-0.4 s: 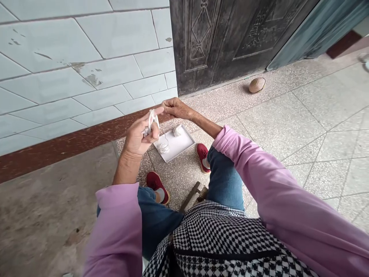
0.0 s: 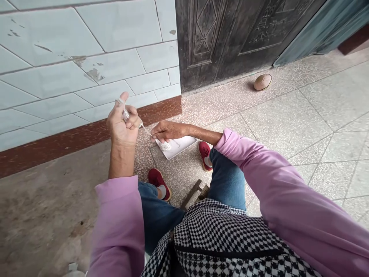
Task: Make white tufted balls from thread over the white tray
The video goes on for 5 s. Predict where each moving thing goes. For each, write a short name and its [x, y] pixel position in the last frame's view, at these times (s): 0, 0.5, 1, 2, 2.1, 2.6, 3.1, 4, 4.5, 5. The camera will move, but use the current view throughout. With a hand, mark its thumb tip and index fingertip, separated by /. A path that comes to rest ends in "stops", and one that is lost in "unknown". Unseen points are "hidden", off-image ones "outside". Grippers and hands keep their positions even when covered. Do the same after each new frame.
white thread bundle: [125, 112] [159, 122] [135, 113] [153, 119] [141, 114] [138, 115] [158, 121] [156, 122] [91, 109] [154, 121]
left hand: [120, 101]/[125, 92] [164, 116]/[168, 114] [134, 99]/[137, 90] [148, 106]/[162, 104] [134, 101]/[149, 95] [141, 105]/[140, 99] [160, 113]/[172, 112] [160, 117]/[170, 117] [78, 99]/[86, 86] [159, 112]/[162, 117]
right hand: [154, 138]/[154, 144] [152, 101]/[167, 106] [153, 128]/[160, 132] [154, 110]/[161, 115] [153, 114]/[158, 121] [145, 145]/[148, 149] [161, 104]/[171, 108] [158, 99]/[171, 109] [161, 131]/[167, 134] [150, 106]/[159, 112]

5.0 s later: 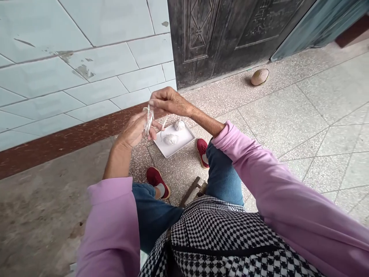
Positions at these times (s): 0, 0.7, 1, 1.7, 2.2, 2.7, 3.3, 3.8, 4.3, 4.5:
white thread bundle: [149, 119] [130, 111] [131, 112] [128, 106] [151, 118] [121, 107] [153, 119] [116, 108] [154, 120] [116, 103]
left hand: [153, 110]/[158, 115] [129, 96]/[137, 90] [132, 99]/[133, 93] [123, 94]/[133, 88] [157, 112]/[163, 117] [113, 92]/[120, 84] [155, 110]/[165, 111] [105, 94]/[110, 85] [153, 110]/[164, 110] [109, 92]/[117, 82]
right hand: [144, 103]/[154, 110] [150, 121]/[155, 126] [145, 142]/[146, 147] [150, 120]/[153, 125] [147, 101]/[163, 103] [149, 144]/[147, 148] [152, 104]/[162, 107] [156, 143]/[158, 146] [150, 100]/[164, 105] [151, 119]/[157, 124]

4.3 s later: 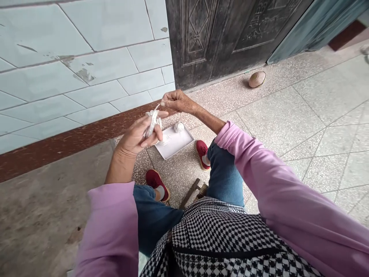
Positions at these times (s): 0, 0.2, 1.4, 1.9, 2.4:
white thread bundle: [153, 122] [116, 106] [129, 109] [147, 117] [135, 114]
left hand: [153, 112]/[164, 112] [109, 95]/[117, 85] [122, 93]/[127, 86] [140, 103]/[161, 105] [128, 97]/[135, 93]
right hand: [150, 102]/[163, 107] [150, 121]/[157, 126] unknown

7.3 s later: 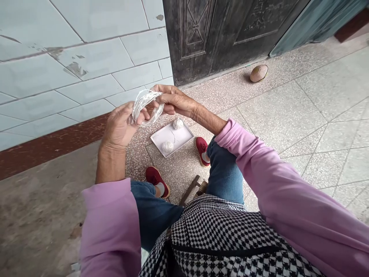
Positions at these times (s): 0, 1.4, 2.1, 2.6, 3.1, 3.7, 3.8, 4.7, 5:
white thread bundle: [148, 107] [151, 111] [145, 102] [147, 101] [146, 99] [137, 98] [139, 98] [155, 106] [155, 103]
left hand: [136, 100]/[142, 113] [146, 115]/[145, 117] unknown
right hand: [147, 98]/[153, 99] [160, 111]/[149, 100] [148, 101]/[146, 102] [149, 101]/[145, 97] [148, 86]/[145, 93] [146, 91]/[155, 94] [140, 103]/[149, 100] [137, 106]/[153, 104] [137, 98]/[152, 102]

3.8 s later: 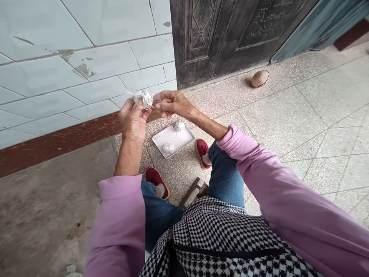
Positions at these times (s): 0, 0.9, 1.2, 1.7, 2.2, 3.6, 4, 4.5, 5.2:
white thread bundle: [144, 99] [159, 107] [159, 104] [156, 107] [149, 108] [152, 108] [147, 106] [135, 106] [144, 106]
left hand: [144, 96]/[139, 101] [167, 112]/[156, 103] [165, 107]/[157, 104] [160, 100]/[149, 107] [156, 108]/[146, 105] [156, 108]/[146, 102] [146, 99]/[141, 106] [138, 102]/[131, 108] [146, 107]/[136, 107]
right hand: [145, 104]/[154, 102] [142, 107]/[157, 106] [142, 100]/[157, 103] [145, 103]/[153, 101] [140, 107]/[149, 107] [147, 115]/[149, 108] [153, 103]/[149, 91] [146, 111]/[157, 119] [146, 118]/[157, 124]

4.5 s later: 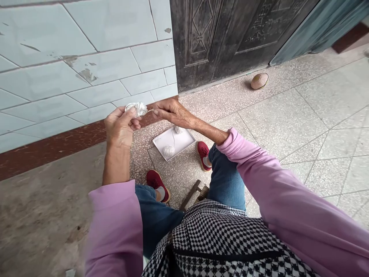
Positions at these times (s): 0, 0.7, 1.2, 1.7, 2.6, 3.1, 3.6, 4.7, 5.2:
white thread bundle: [137, 109] [145, 110] [150, 109] [151, 110] [149, 114] [148, 113] [159, 125] [162, 103] [161, 106]
left hand: [139, 106]/[132, 111] [147, 110]/[137, 110] [153, 110]/[140, 112] [158, 114]/[152, 106] [156, 117]/[153, 116] [153, 115]/[144, 114] [165, 128]/[158, 121] [161, 106]/[153, 105] [161, 109]/[156, 109]
right hand: [147, 115]/[158, 122] [147, 121]/[158, 127] [148, 110]/[160, 116] [142, 108]/[158, 116] [154, 123]/[163, 127] [154, 120]/[165, 123] [152, 115]/[168, 116] [151, 108]/[164, 106] [157, 112]/[157, 107]

